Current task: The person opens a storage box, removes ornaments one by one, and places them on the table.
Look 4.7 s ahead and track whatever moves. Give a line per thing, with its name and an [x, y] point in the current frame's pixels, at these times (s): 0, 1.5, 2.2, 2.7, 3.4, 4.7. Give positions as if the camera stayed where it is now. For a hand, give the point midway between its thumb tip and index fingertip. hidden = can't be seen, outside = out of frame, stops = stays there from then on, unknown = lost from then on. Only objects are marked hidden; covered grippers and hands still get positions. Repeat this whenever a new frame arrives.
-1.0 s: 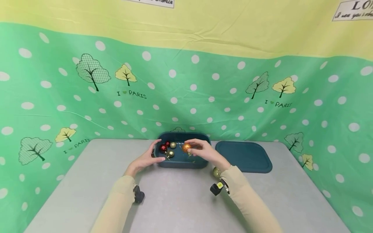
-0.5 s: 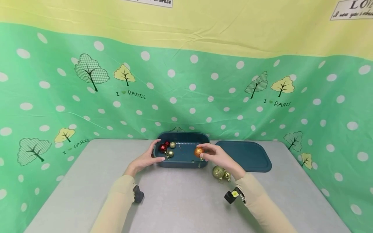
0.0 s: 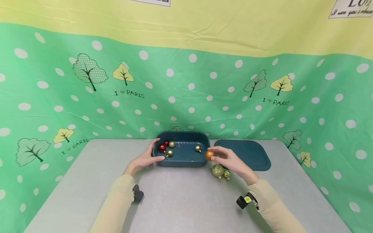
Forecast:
orange ball ornament: [209, 155] [234, 170] [235, 172] stops
right hand: [208, 155] [233, 170] [234, 173] [239, 170] [235, 173] [221, 157]

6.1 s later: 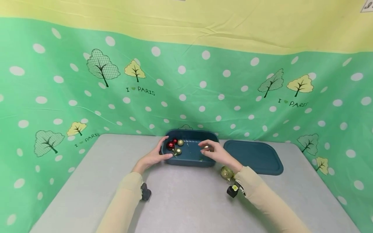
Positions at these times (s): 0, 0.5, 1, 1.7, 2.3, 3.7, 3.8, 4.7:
small pale gold ball ornament: [178, 151] [178, 151] [178, 151] [177, 153] [178, 156] [189, 149] [191, 149] [212, 159]
right hand: [198, 149] [187, 148] [178, 149] [174, 153] [175, 159] [186, 149] [189, 149] [210, 159]

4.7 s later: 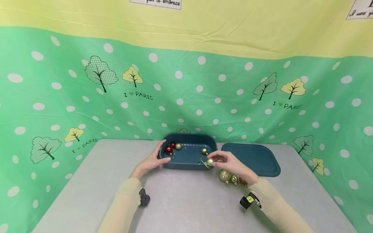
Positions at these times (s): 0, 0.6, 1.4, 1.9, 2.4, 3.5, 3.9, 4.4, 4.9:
small pale gold ball ornament: [210, 162] [222, 169] [241, 168] [252, 170] [254, 176] [251, 178] stops
right hand: [208, 162] [221, 169] [242, 166] [253, 169] [255, 175] [251, 177] [254, 176] [254, 166] [243, 158]

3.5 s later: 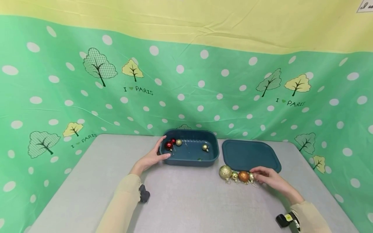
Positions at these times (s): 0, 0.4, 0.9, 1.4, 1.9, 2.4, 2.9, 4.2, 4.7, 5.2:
small shiny gold ball ornament: [205, 148] [205, 148] [205, 148] [205, 148] [205, 148] [205, 148] [205, 148] [201, 146] [198, 156] hidden
right hand: [252, 175] [254, 174] [255, 164] [245, 156] [232, 151] [218, 148] [205, 145] [192, 147] [190, 152] [189, 159]

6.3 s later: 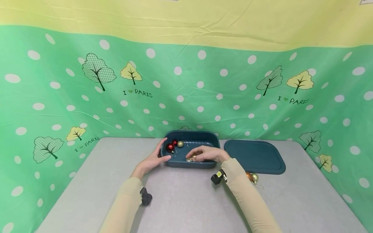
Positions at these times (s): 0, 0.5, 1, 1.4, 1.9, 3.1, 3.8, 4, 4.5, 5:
small shiny gold ball ornament: [193, 158] [193, 152] [196, 150] [204, 151] [215, 157] [245, 166] [261, 171] [264, 172] [268, 172] [271, 173]
right hand: [187, 160] [189, 153] [192, 151] [200, 153] [211, 158] [242, 168] [260, 171] [263, 173] [268, 172] [270, 173]

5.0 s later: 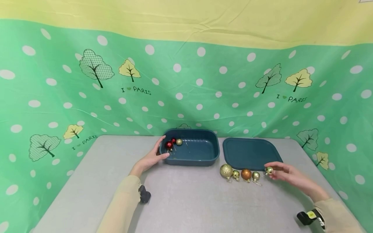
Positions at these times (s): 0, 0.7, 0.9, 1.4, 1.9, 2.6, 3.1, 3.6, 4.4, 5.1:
small shiny gold ball ornament: [270, 171] [263, 176] stops
right hand: [268, 171] [263, 175] [261, 175] [265, 171] [260, 163] [241, 161] [224, 159] [207, 151] [190, 150] [177, 159]

